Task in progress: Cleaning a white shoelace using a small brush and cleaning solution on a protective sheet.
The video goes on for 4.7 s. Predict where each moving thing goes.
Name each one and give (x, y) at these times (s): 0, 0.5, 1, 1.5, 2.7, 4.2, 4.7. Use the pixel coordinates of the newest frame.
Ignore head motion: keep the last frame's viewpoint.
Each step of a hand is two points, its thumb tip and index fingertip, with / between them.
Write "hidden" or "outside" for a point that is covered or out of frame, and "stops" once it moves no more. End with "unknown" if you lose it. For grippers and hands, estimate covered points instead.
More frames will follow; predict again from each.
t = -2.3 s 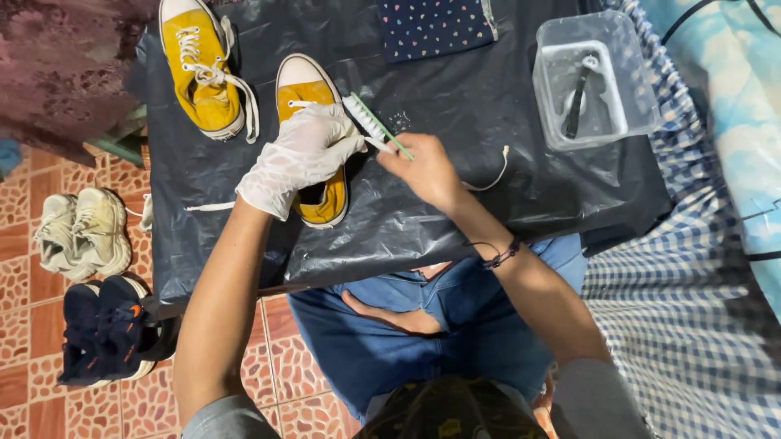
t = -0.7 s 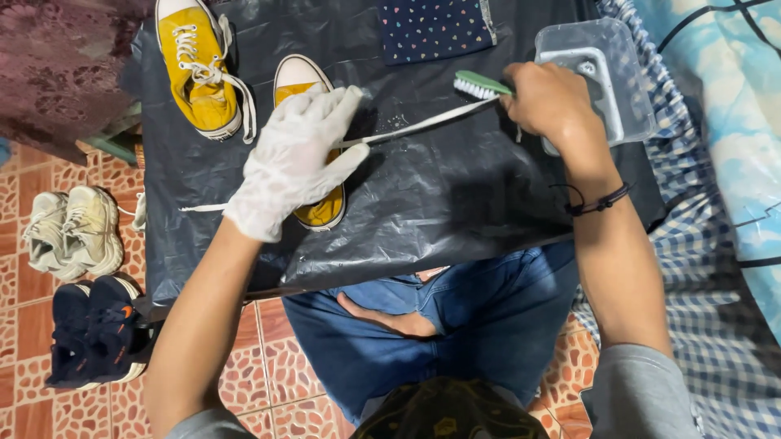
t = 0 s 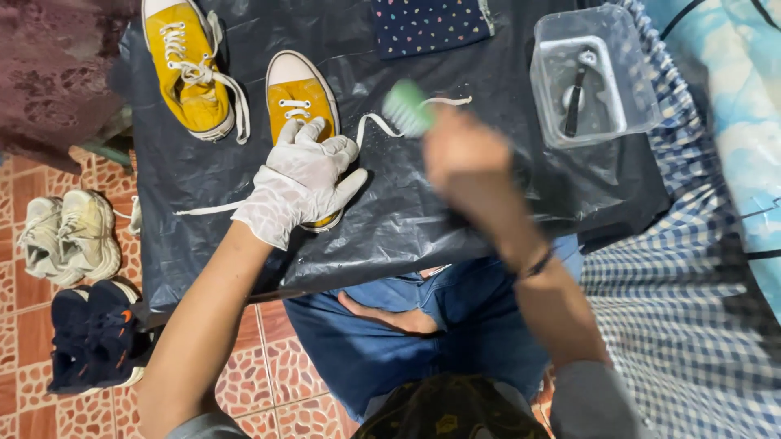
green scrub brush: (415, 112) (381, 77) (453, 89) (490, 94) (391, 155) (405, 150) (381, 158)
white shoelace: (372, 119) (375, 109) (404, 138) (418, 137) (427, 134) (425, 134) (419, 132)
left hand: (361, 177)/(350, 149) (351, 169)/(349, 142) (345, 165)/(344, 148) (351, 157)/(344, 155) (382, 177)/(354, 158) (403, 180)/(392, 147) (375, 177)/(368, 150)
right hand: (441, 120)/(440, 102) (390, 119)/(399, 104) (466, 129)/(461, 114) (503, 110)/(521, 95) (406, 185)/(396, 151) (416, 191)/(409, 150) (396, 199)/(385, 158)

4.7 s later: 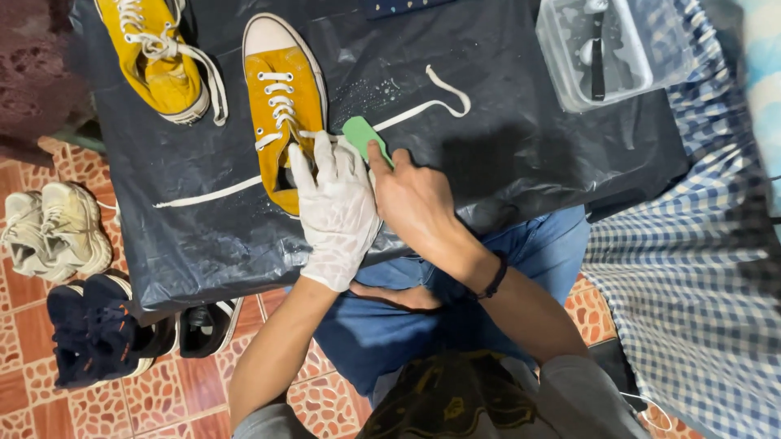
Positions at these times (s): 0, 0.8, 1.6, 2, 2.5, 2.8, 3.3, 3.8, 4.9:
green scrub brush: (369, 144) (436, 114) (416, 97) (449, 104) (400, 112) (453, 95) (478, 88) (381, 133) (440, 79)
white shoelace: (409, 113) (395, 125) (387, 125) (406, 122) (377, 128) (394, 112) (403, 109) (420, 99) (407, 102)
left hand: (363, 166)/(354, 137) (373, 171)/(349, 133) (373, 176)/(347, 133) (375, 173)/(352, 133) stops
right hand: (387, 188)/(373, 144) (441, 159)/(438, 126) (432, 151)/(430, 106) (450, 144)/(448, 106) (415, 155)/(407, 125) (456, 128)/(453, 103) (481, 118)/(482, 89) (400, 170)/(384, 135) (441, 114)/(445, 85)

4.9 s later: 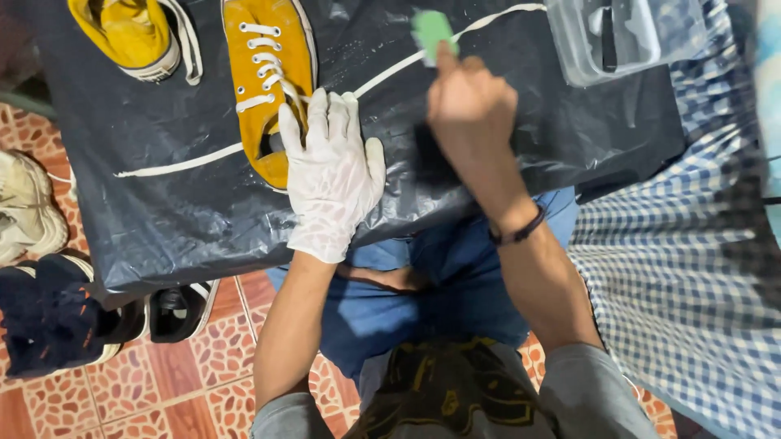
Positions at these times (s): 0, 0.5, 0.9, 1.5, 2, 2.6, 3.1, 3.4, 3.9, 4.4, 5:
green scrub brush: (436, 39) (409, 55) (517, 10) (473, 26) (459, 41) (413, 40) (454, 16) (415, 66) (392, 78) (369, 89) (388, 76)
white shoelace: (400, 65) (384, 81) (422, 55) (422, 56) (417, 59) (387, 75) (407, 68) (383, 85) (410, 48) (403, 52) (372, 91)
right hand: (437, 80)/(441, 46) (428, 91)/(429, 63) (514, 44)/(523, 9) (466, 65)/(467, 45) (449, 74)/(457, 45) (434, 69)/(438, 56) (461, 64)/(465, 25) (430, 101)/(418, 70) outside (397, 137)/(380, 93) (414, 96)/(407, 61)

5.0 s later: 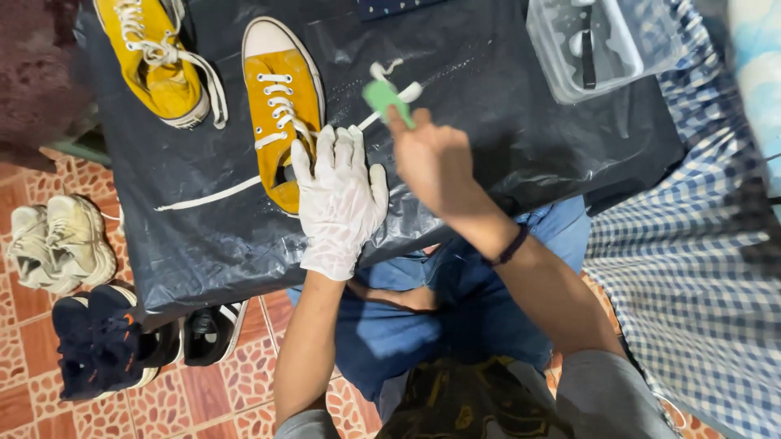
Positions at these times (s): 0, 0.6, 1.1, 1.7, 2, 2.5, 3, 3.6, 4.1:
green scrub brush: (388, 105) (537, 12) (434, 83) (456, 47) (487, 37) (504, 37) (493, 67) (483, 66) (446, 89)
white shoelace: (372, 118) (410, 94) (450, 61) (430, 74) (436, 66) (439, 91) (441, 89) (443, 86) (424, 94)
left hand: (378, 167)/(351, 126) (370, 170)/(345, 151) (432, 108)/(414, 81) (428, 110)/(409, 75) (429, 108)/(408, 74) (415, 105)/(400, 108) (421, 101)/(409, 109) stops
right hand: (412, 122)/(405, 91) (544, 42)/outside (445, 121)/(440, 85) (470, 83)/(469, 48) (486, 88)/(491, 44) (508, 82)/(506, 47) (498, 101)/(492, 70) (493, 123)/(486, 83) (470, 118)/(457, 100)

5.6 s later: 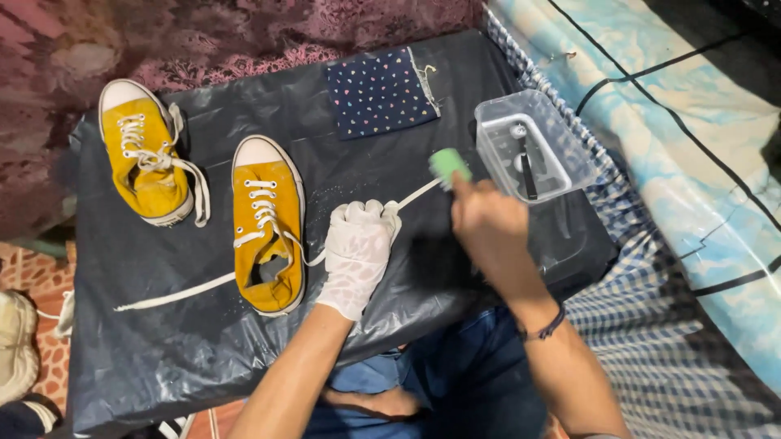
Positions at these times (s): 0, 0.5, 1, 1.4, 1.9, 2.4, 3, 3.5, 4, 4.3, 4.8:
green scrub brush: (450, 169) (422, 197) (454, 175) (439, 187) (409, 204) (452, 179) (408, 213) (440, 187) (411, 192) (429, 175) (420, 193)
white shoelace: (410, 198) (400, 204) (411, 197) (406, 200) (391, 208) (407, 201) (387, 210) (402, 203) (392, 208) (401, 202) (395, 206)
left hand: (397, 208)/(388, 216) (396, 211)/(388, 214) (395, 213)/(385, 216) (392, 216)/(384, 212) (390, 217)/(383, 213) (390, 218)/(383, 215) (387, 219)/(381, 212) (387, 223)/(383, 215) (386, 224)/(380, 217) (389, 221)/(384, 214) (382, 224)/(376, 220)
right hand: (463, 201)/(456, 183) (443, 218)/(430, 203) (461, 197)/(456, 183) (446, 213)/(437, 192) (431, 215)/(430, 210) (452, 203)/(448, 189) (430, 227)/(414, 206) (445, 209)/(439, 192) (435, 211)/(426, 198) (441, 218)/(440, 187) (438, 222)/(430, 195)

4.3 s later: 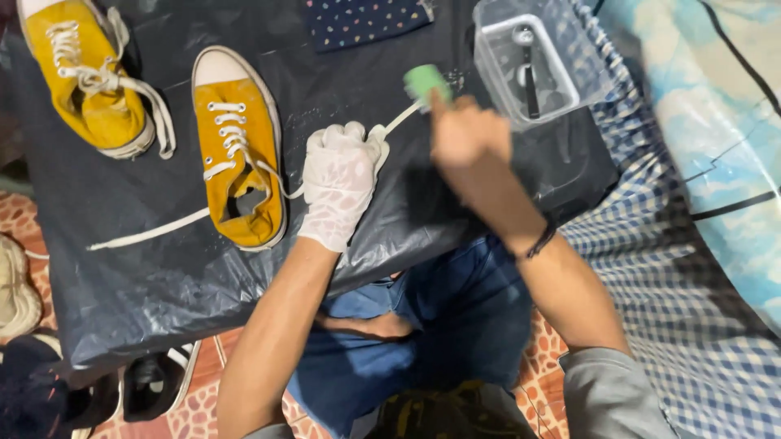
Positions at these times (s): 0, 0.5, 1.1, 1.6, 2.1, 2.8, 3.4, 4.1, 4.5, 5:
green scrub brush: (428, 89) (418, 111) (406, 130) (419, 73) (412, 71) (417, 84) (429, 71) (422, 100) (424, 94) (453, 113)
white shoelace: (398, 121) (391, 126) (384, 135) (401, 125) (400, 119) (403, 124) (405, 122) (402, 124) (408, 134) (413, 136)
left hand: (384, 144)/(379, 136) (377, 147)/(370, 142) (377, 146)/(373, 141) (379, 144)/(371, 144) (374, 146)/(370, 138) (384, 151)/(375, 140) (377, 146)/(377, 134) (373, 144)/(381, 126) (384, 144)/(377, 143) (393, 156)/(382, 154)
right hand: (441, 139)/(440, 104) (439, 143)/(430, 112) (433, 147)/(420, 116) (427, 110)/(448, 66) (437, 96)/(440, 87) (445, 115)/(446, 114) (460, 103)/(455, 87) (452, 127)/(454, 108) (450, 128)/(447, 98) (460, 140)/(461, 116)

